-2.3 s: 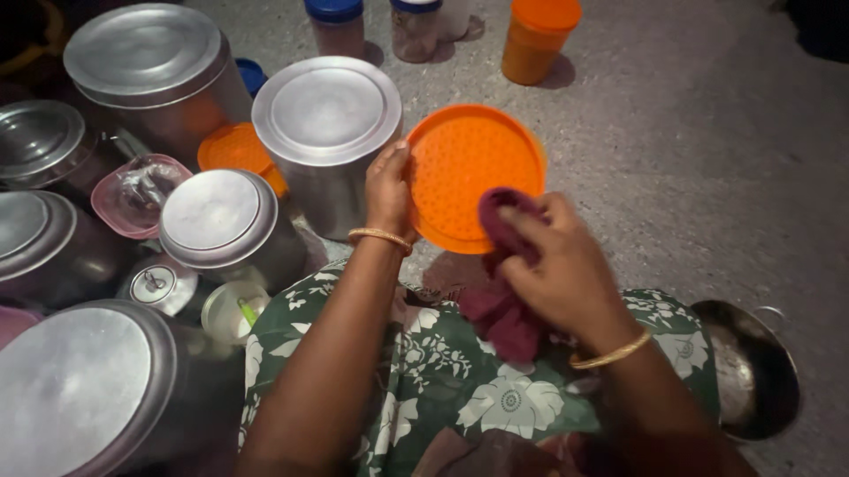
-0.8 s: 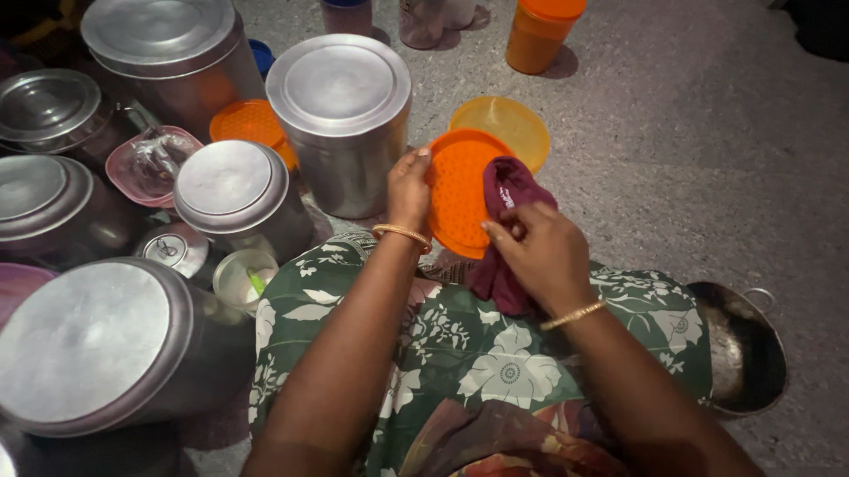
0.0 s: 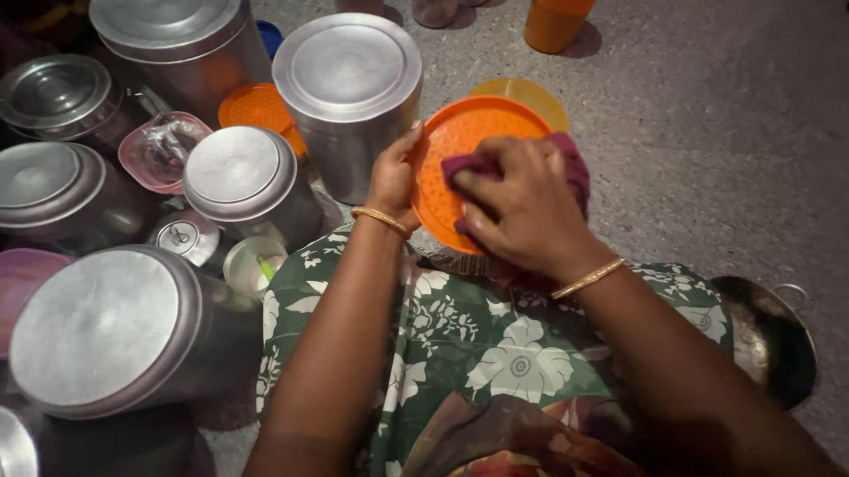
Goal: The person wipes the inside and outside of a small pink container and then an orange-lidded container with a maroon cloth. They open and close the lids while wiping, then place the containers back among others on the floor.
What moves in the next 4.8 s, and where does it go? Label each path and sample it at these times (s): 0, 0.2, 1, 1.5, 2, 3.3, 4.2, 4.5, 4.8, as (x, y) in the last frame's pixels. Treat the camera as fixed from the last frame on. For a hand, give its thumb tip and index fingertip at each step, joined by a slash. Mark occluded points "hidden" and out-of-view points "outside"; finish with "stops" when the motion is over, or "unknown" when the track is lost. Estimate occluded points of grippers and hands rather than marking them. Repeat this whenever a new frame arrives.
round orange plastic lid: (483, 174) (481, 189) (488, 201) (485, 185) (478, 165) (485, 151) (474, 149) (488, 160) (489, 163)
maroon cloth: (531, 179) (506, 214) (498, 240) (515, 233) (499, 269) (506, 279) (520, 266) (569, 223) (547, 230)
left hand: (419, 125)/(452, 124) (425, 129)/(458, 129) (443, 140)/(469, 147) (431, 130)/(456, 139) (408, 115)/(433, 120) (401, 120)/(433, 114) (393, 127)/(421, 122) (404, 124)/(436, 118) (408, 125)/(437, 118)
right hand: (470, 212)/(466, 178) (459, 244)/(444, 216) (473, 189)/(472, 151) (529, 181)/(533, 141) (514, 239)/(526, 201) (521, 245)/(513, 214) (526, 250)/(545, 202) (562, 233)/(593, 178) (555, 239)/(572, 181)

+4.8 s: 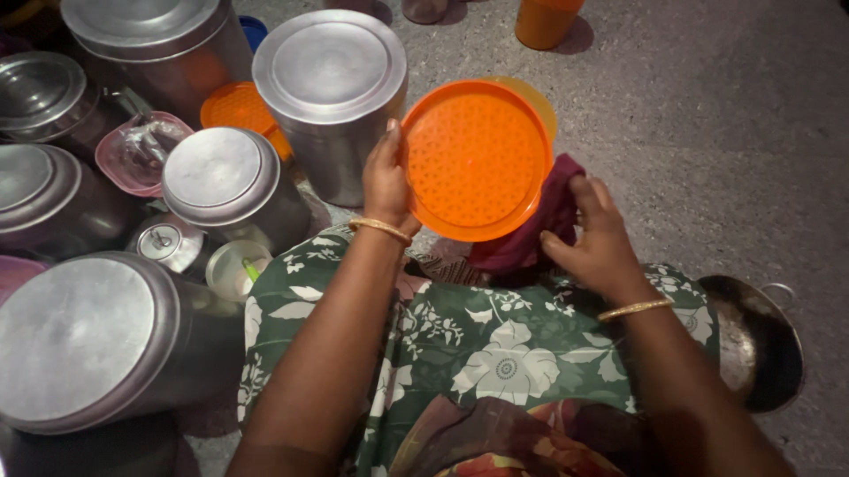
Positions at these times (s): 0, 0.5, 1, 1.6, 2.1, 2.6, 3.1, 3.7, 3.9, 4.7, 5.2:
maroon cloth: (536, 228) (503, 244) (481, 261) (553, 231) (513, 243) (514, 244) (504, 246) (462, 245) (479, 244) (501, 241) (466, 250)
left hand: (391, 123)/(422, 115) (395, 125)/(423, 122) (402, 139)/(424, 132) (389, 118)/(416, 111) (382, 115)/(409, 103) (387, 117)/(414, 104) (383, 117)/(413, 103) (384, 128)/(412, 114) (387, 126)/(415, 111) (390, 123)/(421, 106) (383, 123)/(416, 109)
right hand: (545, 237)/(561, 178) (512, 255)/(530, 190) (451, 289)/(457, 223) (570, 234)/(594, 171) (511, 257)/(531, 197) (524, 257)/(532, 201) (502, 262)/(522, 200) (483, 262)/(488, 209) (512, 251)/(517, 200) (538, 240)/(539, 188) (494, 259)/(502, 203)

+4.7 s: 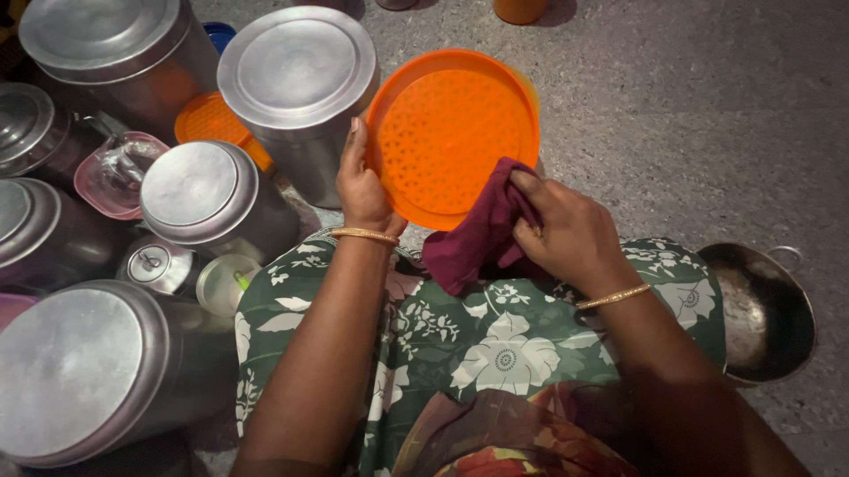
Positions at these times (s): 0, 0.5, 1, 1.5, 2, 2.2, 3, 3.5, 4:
round orange plastic lid: (452, 139) (442, 138) (448, 145) (456, 148) (459, 150) (461, 150) (463, 154) (456, 143) (459, 146)
maroon cloth: (483, 231) (448, 244) (428, 249) (482, 241) (488, 242) (488, 242) (445, 264) (481, 241) (489, 237)
left hand: (352, 122)/(384, 100) (345, 123)/(380, 104) (355, 136)/(377, 115) (360, 130)/(386, 107) (364, 130)/(392, 109) (364, 129)/(394, 107) (377, 138)/(382, 115) (361, 128)/(387, 104) (362, 130)/(390, 107)
right hand: (521, 226)/(516, 172) (478, 250)/(480, 192) (453, 270)/(442, 209) (519, 242)/(513, 189) (524, 241)/(517, 187) (525, 241)/(517, 186) (441, 280)/(424, 230) (514, 251)/(509, 195) (526, 242)/(522, 184)

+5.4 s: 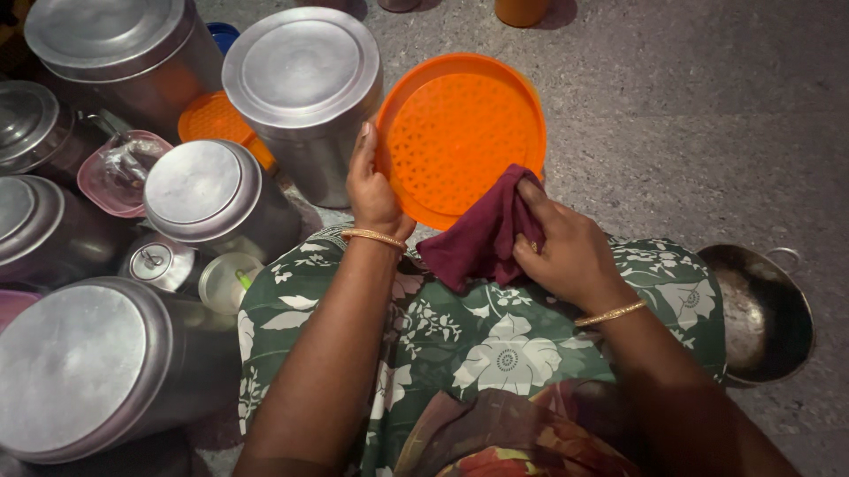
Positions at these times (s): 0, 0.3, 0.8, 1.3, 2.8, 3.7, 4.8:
round orange plastic lid: (459, 142) (466, 140) (463, 138) (461, 142) (473, 160) (505, 168) (460, 167)
maroon cloth: (484, 235) (469, 240) (452, 246) (485, 232) (449, 252) (470, 216) (555, 185)
left hand: (366, 128)/(390, 103) (375, 133)/(394, 111) (369, 132)/(391, 110) (368, 130)/(390, 108) (416, 136)/(431, 141) (441, 147)/(463, 139) (396, 121)/(428, 122)
right hand: (519, 242)/(523, 181) (488, 254)/(488, 188) (480, 265)/(481, 200) (516, 244)/(528, 176) (462, 254)/(448, 218) (481, 187)/(478, 128) (583, 150)/(590, 143)

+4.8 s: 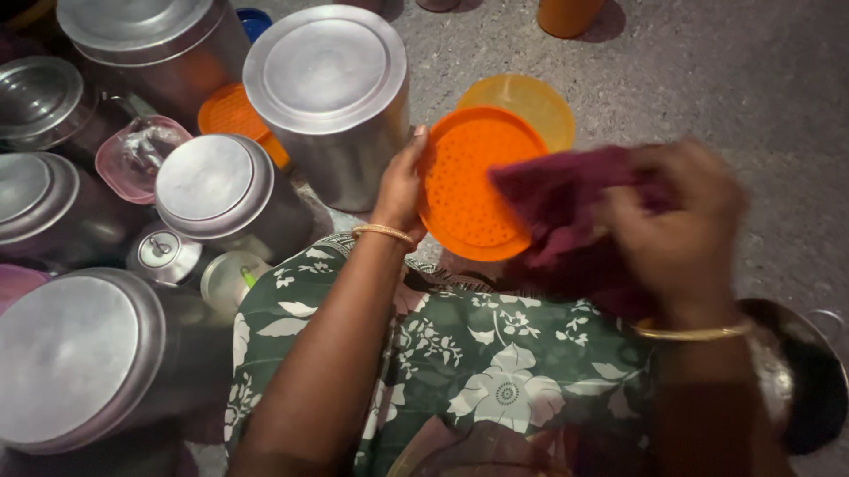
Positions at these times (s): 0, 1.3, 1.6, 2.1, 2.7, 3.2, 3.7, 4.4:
round orange plastic lid: (483, 183) (488, 193) (488, 198) (492, 200) (475, 179) (480, 188) (484, 188) (490, 206)
maroon cloth: (584, 219) (513, 202) (486, 215) (517, 209) (489, 258) (481, 260) (485, 240) (500, 238)
left hand: (420, 128)/(454, 131) (430, 134)/(467, 144) (434, 138)/(468, 150) (440, 141)/(473, 150) (413, 121)/(448, 128) (426, 127)/(460, 136) (429, 130)/(463, 140) (451, 143)/(479, 153)
right hand: (620, 186)/(629, 179) (533, 173)/(542, 136) (475, 217)/(475, 171) (522, 182)/(522, 144) (492, 246)/(474, 231) (457, 258)/(436, 223) (490, 231)/(480, 193) (497, 216)/(500, 174)

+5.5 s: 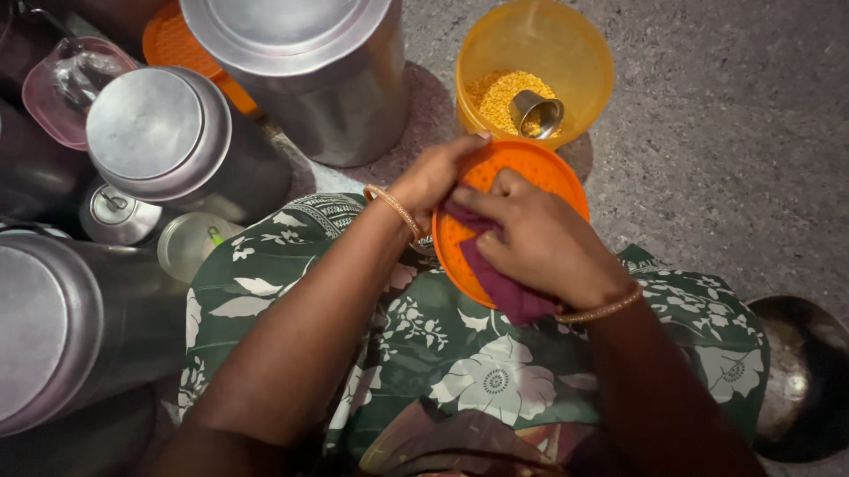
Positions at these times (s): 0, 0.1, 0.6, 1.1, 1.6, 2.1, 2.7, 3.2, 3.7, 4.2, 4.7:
round orange plastic lid: (511, 224) (507, 225) (503, 223) (548, 178) (536, 180) (529, 185) (526, 174) (515, 186) (512, 201) (510, 208) (508, 200)
maroon cloth: (499, 268) (493, 277) (489, 285) (539, 230) (570, 244) (542, 231) (530, 221) (519, 232) (543, 235) (529, 244) (536, 235)
left hand: (482, 139)/(497, 161) (481, 139)/(500, 159) (479, 137)/(504, 154) (525, 192)/(548, 136) (493, 168)/(525, 119) (487, 129)/(517, 123) (486, 134)/(506, 122) (487, 133)/(514, 120) (462, 97)/(525, 109) (464, 98)/(520, 110) (463, 88)/(525, 107)
right hand: (477, 238)/(449, 192) (481, 257)/(449, 224) (481, 268)/(442, 224) (551, 197)/(560, 127) (598, 199)/(581, 136) (534, 161)/(543, 143) (532, 127)/(535, 113) (519, 144)/(514, 120) (558, 145)/(535, 120) (536, 167)/(505, 141) (541, 150)/(534, 132)

